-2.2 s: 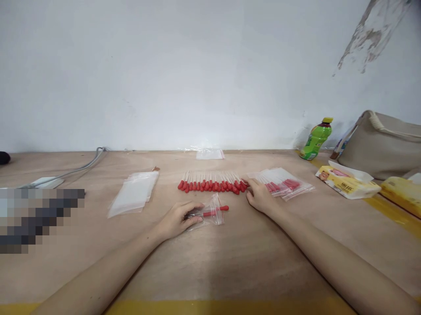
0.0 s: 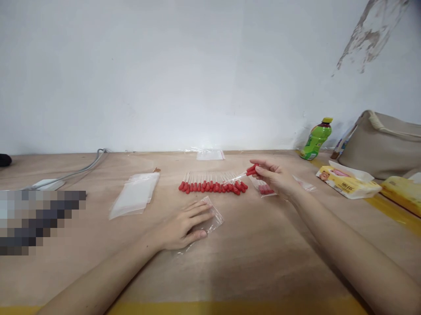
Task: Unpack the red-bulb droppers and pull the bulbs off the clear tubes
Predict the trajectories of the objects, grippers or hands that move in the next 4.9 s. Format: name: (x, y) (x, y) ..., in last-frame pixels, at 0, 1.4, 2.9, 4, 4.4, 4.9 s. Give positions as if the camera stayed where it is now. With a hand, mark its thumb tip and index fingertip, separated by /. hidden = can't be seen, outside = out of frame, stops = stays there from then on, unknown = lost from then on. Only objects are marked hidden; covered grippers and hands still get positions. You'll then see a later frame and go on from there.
clear zip bag: (201, 225) (196, 221) (135, 195) stops
clear zip bag: (264, 187) (268, 184) (199, 233) stops
bunch of red-bulb droppers: (248, 172) (239, 184) hidden hidden hidden hidden
left hand: (204, 234)/(215, 216) (192, 206)/(188, 204) (212, 215)/(220, 211) (211, 211)/(220, 213) (211, 213)/(218, 219) (209, 214)/(217, 220)
right hand: (254, 168)/(249, 163) (273, 194)/(267, 185) (225, 222)/(223, 219) (219, 228)/(219, 221) (221, 228)/(218, 228) (221, 228)/(217, 227)

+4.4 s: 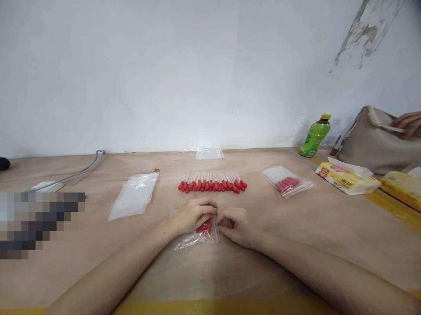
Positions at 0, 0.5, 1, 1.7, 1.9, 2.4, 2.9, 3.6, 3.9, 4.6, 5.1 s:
clear zip bag: (199, 230) (198, 230) (200, 229) (202, 231) (203, 229) (206, 224) (209, 216) stops
bunch of red-bulb droppers: hidden hidden hidden hidden hidden hidden hidden (215, 210) (217, 207) (224, 204) (264, 159)
left hand: (211, 212)/(217, 218) (209, 213)/(217, 219) (209, 211)/(217, 216) (216, 219)/(216, 223) (215, 216)/(216, 222) (210, 207)/(218, 201) (206, 220)/(210, 202) (207, 220)/(212, 206) (207, 219)/(211, 206) (206, 218)/(211, 207) (203, 221)/(209, 207)
right hand: (221, 227)/(218, 227) (220, 227)/(217, 226) (223, 221)/(222, 227) (224, 221)/(225, 226) (225, 220)/(226, 227) (224, 213)/(218, 213) (217, 219)/(217, 212) (221, 216)/(218, 211) (224, 213)/(221, 209) (228, 202)/(231, 199) (268, 160)/(269, 157)

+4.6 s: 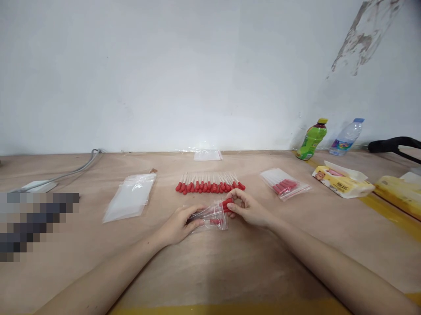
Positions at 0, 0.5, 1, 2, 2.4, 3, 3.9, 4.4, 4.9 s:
clear zip bag: (209, 217) (207, 218) (207, 218) (207, 221) (207, 224) (201, 226) (197, 222) (193, 223) (140, 195)
bunch of red-bulb droppers: (222, 207) (262, 161) (247, 184) (245, 185) (245, 185) hidden hidden hidden hidden
bunch of red-bulb droppers: hidden (209, 218) (209, 218) (210, 218) (213, 221) (241, 189) (247, 184) stops
left hand: (204, 220)/(208, 209) (201, 223)/(207, 209) (201, 223)/(207, 208) (203, 230)/(209, 208) (203, 237)/(211, 210) (198, 229)/(204, 220) (201, 219)/(204, 204) (189, 206)/(184, 208) (133, 186)/(136, 181)
right hand: (226, 205)/(229, 202) (266, 163)/(267, 159) (250, 188)/(245, 186) (216, 222)/(215, 217) (217, 229)/(218, 222) (250, 184)/(247, 182) (246, 189)/(242, 181) (272, 178)/(278, 174) unknown

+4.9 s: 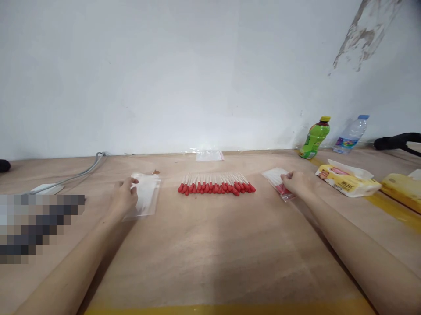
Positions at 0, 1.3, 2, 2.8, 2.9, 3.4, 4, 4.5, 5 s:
clear zip bag: (143, 196) (139, 206) stops
clear zip bag: hidden (217, 223) (213, 221) (213, 221) (212, 221) (212, 219) (212, 219) (208, 219) (213, 218)
left hand: (137, 187)/(139, 183) (211, 236)/(223, 215) (221, 211)/(230, 212) (222, 211)/(230, 213) (222, 211)/(230, 214) (227, 216)/(231, 215) (224, 215)/(224, 217) (215, 206)/(219, 207) (212, 227)/(216, 203)

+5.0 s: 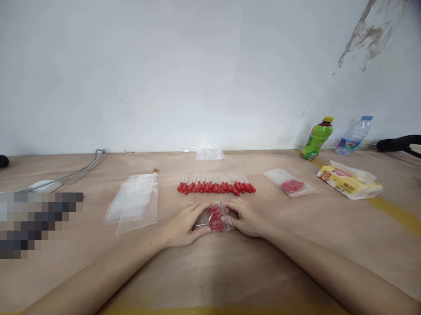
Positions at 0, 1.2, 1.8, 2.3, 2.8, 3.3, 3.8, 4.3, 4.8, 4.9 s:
bunch of red-bulb droppers: (213, 211) (225, 211) (240, 198) (238, 173) (233, 183) (239, 179) (245, 184) stops
left hand: (212, 227)/(216, 203) (207, 227)/(212, 206) (205, 228)/(211, 207) (191, 211)/(194, 199) (160, 200)/(154, 186) (181, 205)/(187, 192) (194, 219)/(204, 207) (202, 226)/(212, 210) stops
right hand: (224, 217)/(225, 217) (227, 221)/(227, 212) (248, 198)/(244, 193) (242, 176)/(237, 172) (235, 186)/(231, 186) (243, 174)/(240, 172) (243, 183)/(243, 184) (232, 208)/(227, 206) (228, 219)/(225, 219) (229, 217)/(226, 220)

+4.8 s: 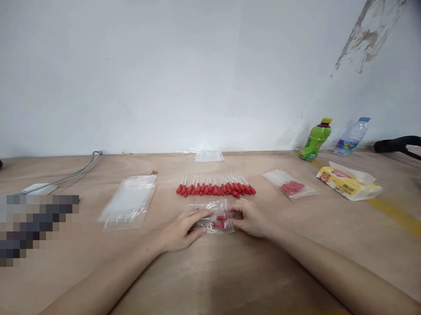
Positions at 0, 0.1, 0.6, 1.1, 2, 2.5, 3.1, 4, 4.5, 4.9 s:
clear zip bag: (211, 217) (212, 217) (210, 219) (210, 219) (199, 228) (199, 227) (195, 230) (132, 201) (124, 203) (124, 203)
clear zip bag: (289, 184) (289, 184) (289, 184) (289, 184) (289, 184) (289, 184) (282, 180) (207, 212) (207, 223) (207, 225)
bunch of red-bulb droppers: (216, 221) (216, 221) (216, 224) (221, 219) (220, 176) (241, 183) (247, 187) hidden hidden hidden
left hand: (204, 230)/(214, 212) (204, 231)/(214, 213) (205, 230)/(215, 213) (204, 231)/(213, 214) (207, 246)/(219, 223) (206, 244)/(218, 221) (192, 213)/(186, 210) (131, 183)/(124, 175) (211, 223)/(218, 214) (218, 232)/(224, 208)
right hand: (227, 221)/(225, 222) (228, 219)/(226, 223) (226, 232)/(224, 225) (228, 225)/(228, 220) (225, 180)/(217, 177) (238, 178)/(236, 177) (282, 185)/(285, 185) (219, 221)/(214, 227) (232, 206)/(232, 209) (227, 215)/(224, 216)

